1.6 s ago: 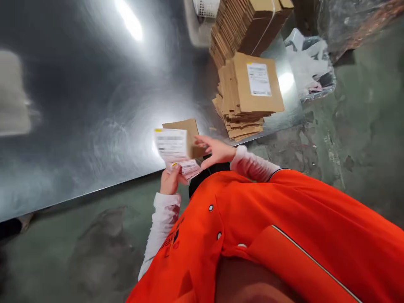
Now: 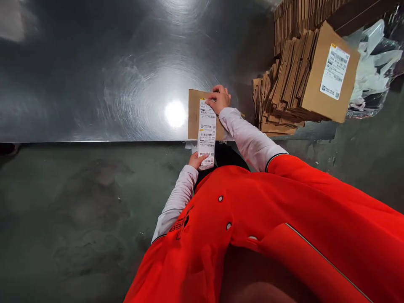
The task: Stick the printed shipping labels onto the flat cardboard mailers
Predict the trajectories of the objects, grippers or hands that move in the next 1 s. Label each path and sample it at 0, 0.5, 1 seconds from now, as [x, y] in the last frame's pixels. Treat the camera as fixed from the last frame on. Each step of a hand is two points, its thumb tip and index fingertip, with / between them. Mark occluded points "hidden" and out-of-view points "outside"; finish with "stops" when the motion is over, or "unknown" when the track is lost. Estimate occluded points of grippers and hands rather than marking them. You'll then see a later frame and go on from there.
strip of shipping labels: [206, 141] [186, 126] [232, 82]
single flat cardboard mailer: [205, 115] [206, 117] [257, 85]
printed shipping label: [208, 114] [208, 116] [287, 82]
left hand: [210, 156]/[206, 154] [187, 131]/[185, 131] [236, 101]/[226, 102]
right hand: [206, 99]/[209, 94] [216, 121]/[222, 111] [300, 100]/[314, 71]

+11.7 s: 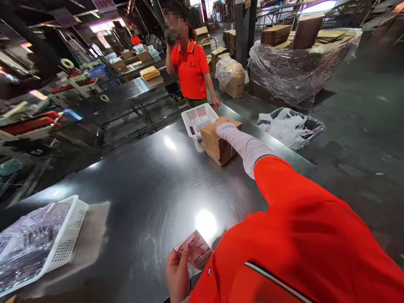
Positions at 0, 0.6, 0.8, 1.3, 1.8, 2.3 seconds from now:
strip of shipping labels: [195, 250] [205, 238] [207, 234] [208, 230] [209, 234] [207, 235]
bundle of blank cardboard mailers: hidden hidden [232, 145] [232, 143] [233, 146] [250, 170]
white bundling strap: hidden hidden [232, 138] [232, 135] [237, 140] [241, 155]
left hand: [190, 244]/[186, 244] [202, 232]/[197, 233] [204, 226]/[198, 227] [206, 222]/[200, 224] [204, 225]/[201, 227] [201, 226]/[199, 227]

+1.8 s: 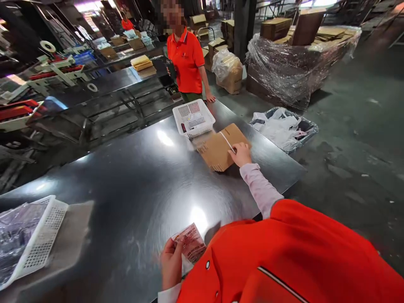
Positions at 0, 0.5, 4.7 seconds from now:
bundle of blank cardboard mailers: [223, 148] [238, 173] [182, 271]
white bundling strap: [227, 141] [232, 157] hidden
right hand: [230, 151]/[232, 149] [234, 167]/[238, 159] unknown

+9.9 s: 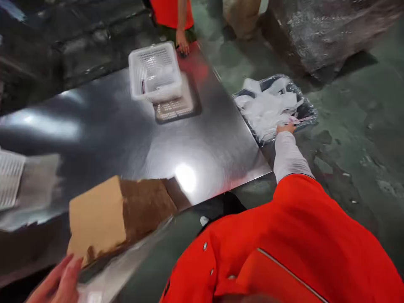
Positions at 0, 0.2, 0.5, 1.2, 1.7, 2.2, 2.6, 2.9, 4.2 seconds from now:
strip of shipping labels: hidden outside outside outside outside outside outside [108, 272] outside
white bundling strap: [295, 123] [261, 132] hidden hidden hidden hidden hidden hidden hidden
printed shipping label: hidden hidden hidden hidden hidden hidden hidden [100, 227] [94, 208]
right hand: [280, 117]/[286, 113] [256, 133]/[259, 125] [205, 183]/[206, 179] outside outside outside outside [69, 224]/[80, 213] [83, 239]/[81, 217]

